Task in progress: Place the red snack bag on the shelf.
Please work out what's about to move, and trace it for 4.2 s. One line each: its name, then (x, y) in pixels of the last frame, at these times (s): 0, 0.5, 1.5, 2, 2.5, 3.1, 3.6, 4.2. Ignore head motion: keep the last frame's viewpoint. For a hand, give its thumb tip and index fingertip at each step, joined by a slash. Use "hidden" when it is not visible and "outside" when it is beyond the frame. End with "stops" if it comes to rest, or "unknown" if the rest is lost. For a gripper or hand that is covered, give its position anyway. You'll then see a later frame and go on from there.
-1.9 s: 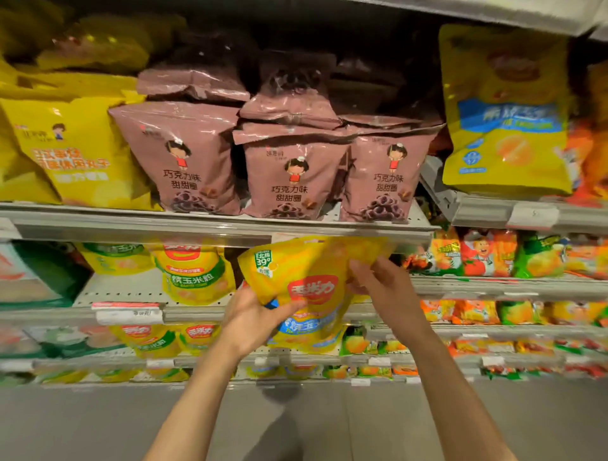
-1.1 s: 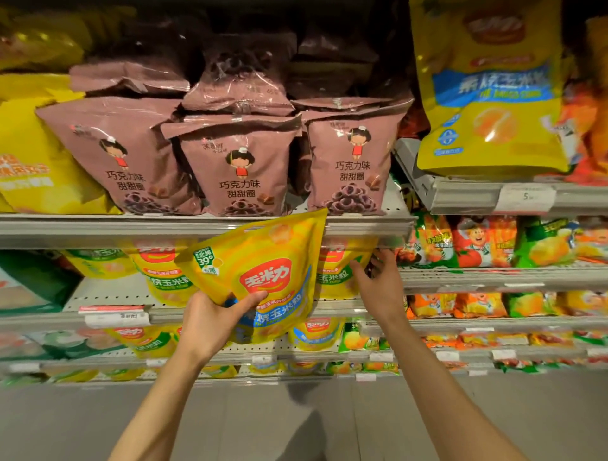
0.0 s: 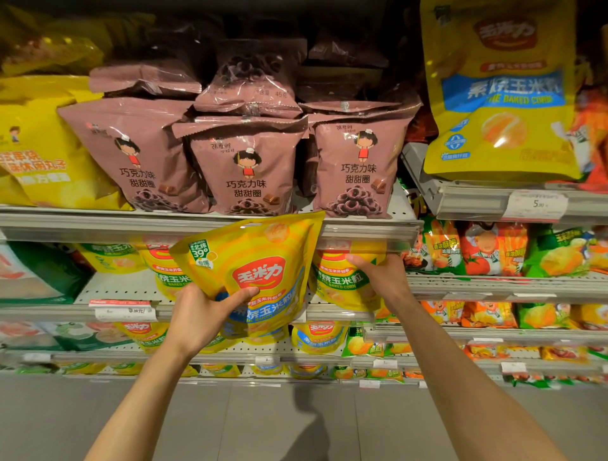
yellow corn snack pouch with blue band: (257, 276) (256, 274) (308, 275) (347, 274) (339, 271) (343, 271) (337, 274) (331, 271)
yellow corn snack pouch with green band: (347, 274) (339, 292) (447, 329) (508, 335) (479, 323) (506, 342) (465, 322) (424, 308)
left hand: (253, 290)/(244, 275) (250, 290)/(242, 273) (304, 290)/(300, 291) (344, 281)/(336, 294) (340, 279)/(338, 276) (343, 275)/(334, 289) (342, 280)/(326, 299) (341, 271)/(324, 282)
right hand: (348, 256)/(356, 249) (359, 269)/(364, 263) (433, 322)/(435, 310) (471, 327)/(475, 312) (461, 336)/(465, 317) (465, 345)/(465, 324) (440, 337)/(445, 319) (417, 326)/(424, 311)

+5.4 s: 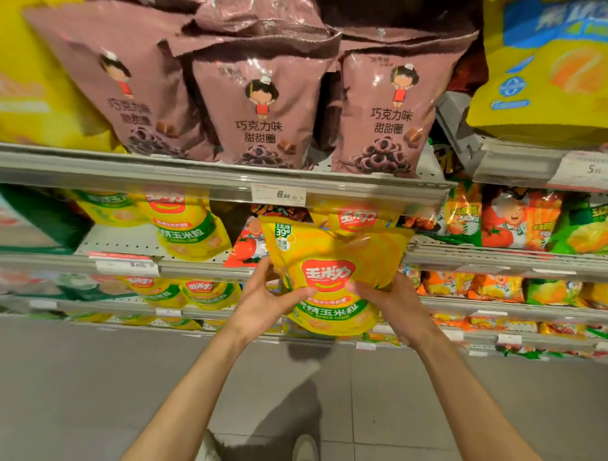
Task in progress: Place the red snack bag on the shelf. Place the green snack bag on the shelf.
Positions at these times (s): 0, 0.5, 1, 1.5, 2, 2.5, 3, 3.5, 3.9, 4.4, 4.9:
yellow corn snack pouch with green band: (331, 278) (191, 268) (95, 236) (107, 223) (103, 228) (106, 224) (99, 223) stops
red tomato snack bag: (251, 241) (251, 241) (251, 241) (251, 241) (251, 241) (251, 241) (251, 241) (251, 241) (251, 241) (265, 242) (265, 245)
left hand: (313, 291)/(293, 264) (139, 281)/(122, 260) (9, 249)/outside (39, 229)/(23, 202) (43, 211)/(43, 211) (41, 202)/(30, 193) (22, 213)/(16, 197) (62, 252)/(64, 245) (163, 256)/(166, 248) (244, 241)/(242, 237) (246, 242)/(242, 240)
right hand: (350, 285)/(352, 265) (186, 289)/(191, 263) (83, 246)/(88, 246) (103, 233)/(103, 229) (74, 212)/(99, 214) (80, 208)/(111, 214) (96, 217)/(118, 215) (187, 269)/(185, 265) (276, 258)/(268, 255) (277, 260)/(282, 258) (288, 259)/(295, 250)

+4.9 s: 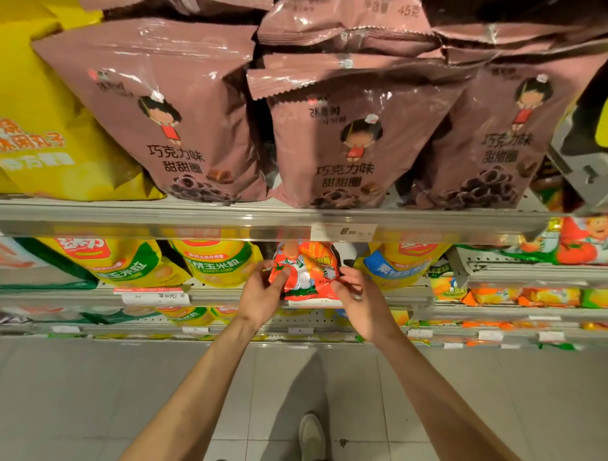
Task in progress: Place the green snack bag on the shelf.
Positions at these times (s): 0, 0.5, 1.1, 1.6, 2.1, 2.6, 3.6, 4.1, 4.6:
red tomato snack bag: (307, 271) (305, 289) (302, 339) (413, 313) outside outside outside outside outside
left hand: (287, 270)/(280, 266) (280, 310)/(271, 299) (274, 361)/(269, 332) (362, 371)/(363, 336) outside outside outside outside outside
right hand: (335, 287)/(341, 274) (315, 287)/(315, 286) (319, 376)/(335, 342) (444, 394)/(473, 342) outside outside outside outside outside

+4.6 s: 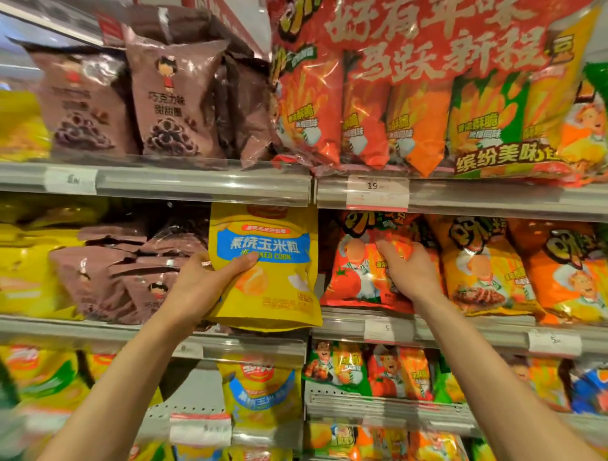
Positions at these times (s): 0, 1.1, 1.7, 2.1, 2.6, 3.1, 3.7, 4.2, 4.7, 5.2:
red tomato snack bag: (371, 261) (345, 259) stops
yellow corn snack pouch with blue band: (265, 261) (254, 280) (282, 344) (257, 381) (157, 399) (174, 388) (188, 384) stops
left hand: (254, 257)/(244, 253) (240, 294)/(221, 280) (259, 370)/(241, 359) (224, 435)/(200, 398) (119, 434)/(100, 405) (140, 398)/(114, 390) (158, 388)/(147, 376) (153, 376)/(145, 387) (161, 366)/(150, 382) (151, 364)/(144, 369)
right hand: (377, 233)/(395, 246) (318, 280)/(334, 269) (310, 388)/(322, 361) (260, 443)/(282, 384) (140, 432)/(188, 426) (178, 413)/(193, 402) (188, 401)/(200, 384) (184, 390)/(200, 383) (182, 377)/(205, 375) (193, 387)/(211, 371)

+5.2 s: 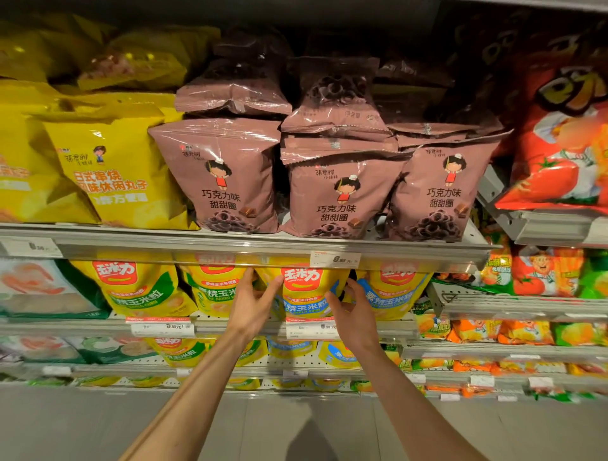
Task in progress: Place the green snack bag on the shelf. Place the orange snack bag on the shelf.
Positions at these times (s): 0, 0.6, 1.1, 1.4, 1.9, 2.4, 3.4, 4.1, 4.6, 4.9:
left hand: (281, 275)/(271, 279) (264, 282)/(249, 268) (277, 301)/(277, 293) (340, 311)/(338, 304) outside/(607, 321) outside outside outside outside outside
right hand: (329, 294)/(341, 278) (340, 301)/(341, 295) (385, 315)/(381, 315) (465, 325)/(458, 320) outside outside outside outside outside outside

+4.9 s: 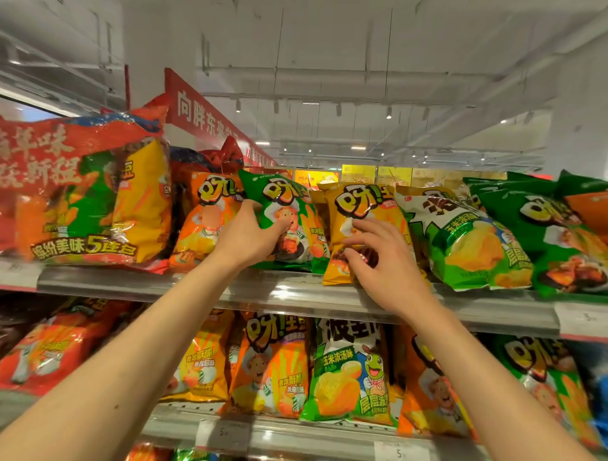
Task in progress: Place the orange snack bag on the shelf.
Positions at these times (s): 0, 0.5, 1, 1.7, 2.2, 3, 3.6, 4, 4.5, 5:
green potato stick snack bag: (287, 221) (258, 199) (303, 270) (488, 313) outside outside outside outside outside outside
orange potato stick snack bag: (591, 211) (591, 211) (591, 211) (591, 211) (591, 211) (591, 211) (591, 211) outside outside (572, 218)
left hand: (291, 215)/(261, 204) (241, 197)/(220, 180) (267, 289)/(256, 249) (486, 361)/(458, 304) outside outside outside outside outside outside
right hand: (347, 251)/(341, 243) (345, 234)/(340, 231) (313, 276)/(331, 255) (565, 345)/(531, 293) outside outside outside outside outside outside

